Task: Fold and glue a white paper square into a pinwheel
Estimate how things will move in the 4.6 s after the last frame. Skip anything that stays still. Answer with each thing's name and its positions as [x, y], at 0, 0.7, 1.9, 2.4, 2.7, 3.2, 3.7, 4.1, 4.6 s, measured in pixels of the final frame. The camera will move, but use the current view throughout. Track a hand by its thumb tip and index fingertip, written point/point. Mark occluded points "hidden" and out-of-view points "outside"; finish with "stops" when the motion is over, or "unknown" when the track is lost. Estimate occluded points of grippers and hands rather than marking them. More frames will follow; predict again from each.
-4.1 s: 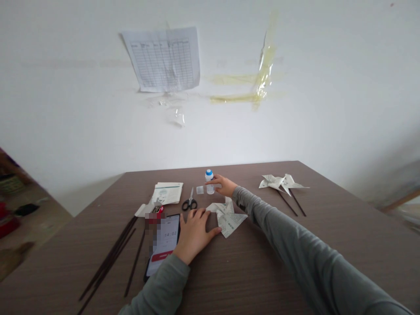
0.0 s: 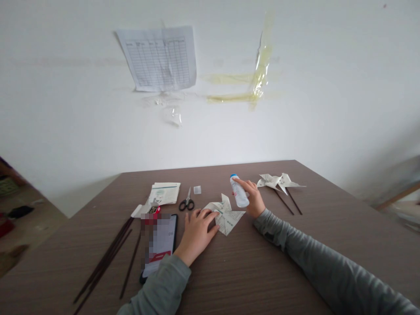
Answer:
small glue bottle with blue top: [239, 192] [237, 186] [235, 186] [226, 180] [211, 182] [206, 182] stops
white paper pinwheel without a stick: [223, 214] [223, 213] [221, 214] [218, 213] [215, 213] [214, 212] [215, 212] [220, 213] [220, 213]
left hand: [213, 226]/[219, 214] [212, 226]/[218, 213] [211, 224]/[217, 214] [207, 224]/[214, 214] [205, 224]/[211, 214] [203, 224]/[209, 213] [204, 224]/[211, 213] [211, 227]/[216, 214] [212, 226]/[217, 214]
right hand: [236, 192]/[229, 180] [240, 190]/[229, 185] [232, 191]/[235, 182] [223, 184]/[225, 177] [210, 187]/[210, 180] [201, 187]/[201, 176] [219, 194]/[216, 184] [228, 220]/[225, 217] [226, 230]/[224, 222]

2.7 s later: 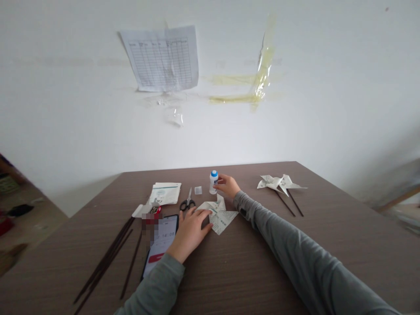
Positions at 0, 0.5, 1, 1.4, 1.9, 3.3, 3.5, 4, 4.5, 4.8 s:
left hand: [207, 224]/[213, 214] [205, 224]/[211, 214] [206, 225]/[213, 214] [213, 227]/[218, 215] [214, 226]/[218, 215] [215, 227]/[219, 216] [215, 227]/[219, 214] [216, 226]/[220, 211] [218, 227]/[223, 212] [219, 227]/[223, 213]
right hand: [212, 188]/[212, 181] [203, 187]/[203, 176] [220, 195]/[218, 185] [230, 221]/[227, 218] [228, 231]/[226, 222] [229, 215]/[226, 212] [231, 213]/[228, 215] stops

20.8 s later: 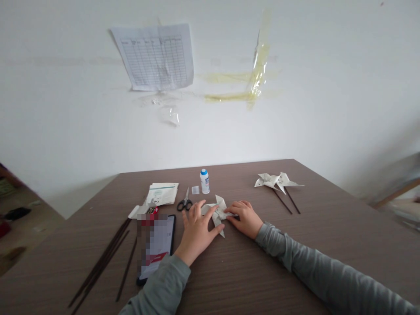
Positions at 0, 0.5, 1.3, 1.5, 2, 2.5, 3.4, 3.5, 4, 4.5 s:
left hand: [217, 225]/[217, 207] [213, 229]/[214, 211] [213, 234]/[214, 217] [213, 234]/[214, 217] [212, 233]/[214, 218] [214, 235]/[215, 218] [212, 231]/[214, 218] [211, 232]/[215, 217] [205, 225]/[210, 212] [190, 217]/[193, 207]

